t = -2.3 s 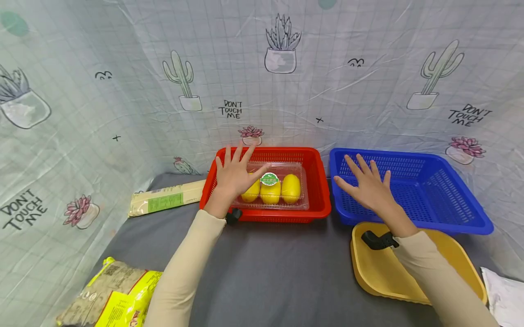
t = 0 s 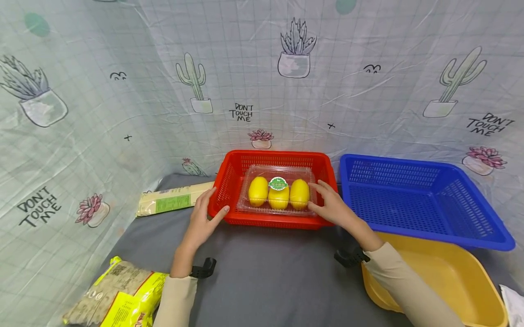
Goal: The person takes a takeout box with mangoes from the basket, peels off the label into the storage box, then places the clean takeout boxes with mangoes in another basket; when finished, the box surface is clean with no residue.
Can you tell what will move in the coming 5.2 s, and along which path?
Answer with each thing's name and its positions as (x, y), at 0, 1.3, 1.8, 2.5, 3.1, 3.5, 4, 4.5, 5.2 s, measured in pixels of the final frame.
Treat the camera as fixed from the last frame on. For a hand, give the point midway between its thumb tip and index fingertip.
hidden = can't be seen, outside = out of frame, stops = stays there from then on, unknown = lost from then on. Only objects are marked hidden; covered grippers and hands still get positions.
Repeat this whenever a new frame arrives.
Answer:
clear plastic takeout box of mangoes: (278, 190) (278, 190) (276, 191) (275, 190) (273, 189) (272, 189) (270, 188) (270, 184) (271, 182)
round green and white label sticker: (278, 183) (278, 183) (276, 185) (274, 185) (271, 184) (272, 182) (270, 181) (271, 176) (272, 172)
right hand: (307, 195) (297, 190) (295, 190) (295, 189) (295, 188) (295, 189) (295, 188) (296, 184) (301, 181)

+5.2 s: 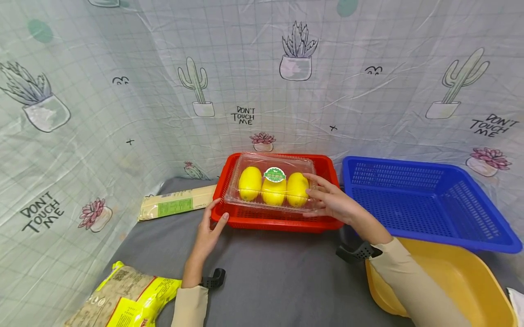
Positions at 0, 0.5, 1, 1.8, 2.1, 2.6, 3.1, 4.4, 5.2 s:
clear plastic takeout box of mangoes: (273, 184) (271, 189) (269, 204) (264, 247) (265, 263) (270, 286) (281, 287) (288, 276) (288, 275)
round green and white label sticker: (274, 174) (272, 181) (269, 194) (265, 236) (265, 251) (270, 280) (281, 281) (287, 267) (287, 267)
right hand: (304, 184) (304, 186) (308, 198) (307, 233) (310, 247) (314, 274) (322, 278) (323, 275) (327, 261)

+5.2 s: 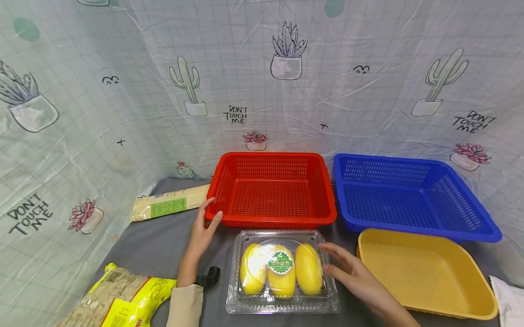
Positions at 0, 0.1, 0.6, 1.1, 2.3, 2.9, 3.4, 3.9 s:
left hand: (216, 206) (216, 206) (215, 206) (211, 211) (223, 239) (241, 257) stops
right hand: (320, 255) (317, 256) (312, 251) (299, 250) (284, 255) (283, 255) (283, 260) (283, 260)

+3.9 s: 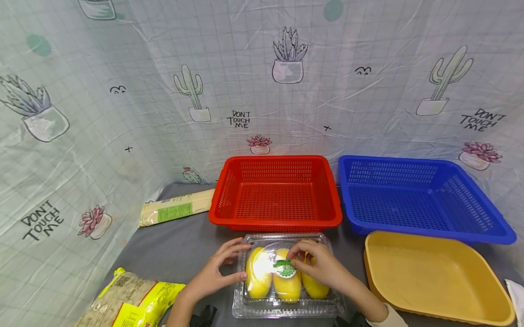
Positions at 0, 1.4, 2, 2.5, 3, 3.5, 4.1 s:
round green and white label sticker: (285, 268) (292, 264) (311, 263) (338, 260) (370, 262) (396, 269) (401, 267)
right hand: (287, 264) (298, 256) (316, 253) (343, 253) (376, 255) (402, 261) (409, 267)

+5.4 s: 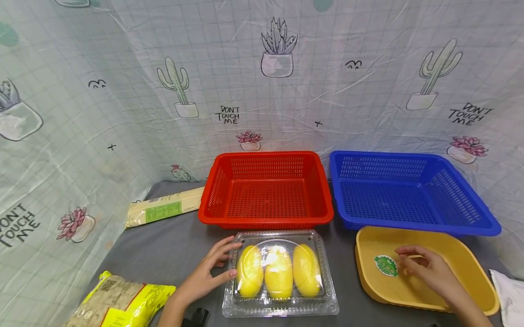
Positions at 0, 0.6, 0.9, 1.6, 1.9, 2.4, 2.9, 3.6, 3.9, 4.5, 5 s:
clear plastic takeout box of mangoes: (279, 272) (279, 272) (279, 272) (279, 272) (279, 272) (280, 269) (281, 270) (288, 278) (296, 281) (304, 274) (313, 263)
left hand: (237, 258) (236, 258) (238, 256) (241, 254) (242, 253) (243, 255) (241, 260) (245, 265) (249, 268) (254, 260) (262, 247)
right hand: (398, 257) (413, 251) (426, 245) (447, 226) (453, 229) (459, 228) stops

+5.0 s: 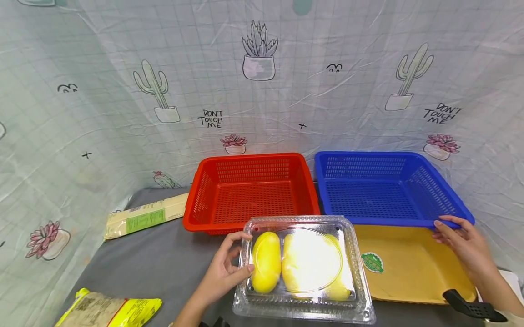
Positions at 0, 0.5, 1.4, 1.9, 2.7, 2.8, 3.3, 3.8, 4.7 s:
clear plastic takeout box of mangoes: (301, 265) (315, 256) (344, 224) (358, 209) (365, 180) (365, 180) (373, 179) (380, 178) (381, 182)
left hand: (250, 252) (262, 241) (291, 214) (302, 201) (312, 183) (312, 182) (323, 178) (337, 175) (349, 171)

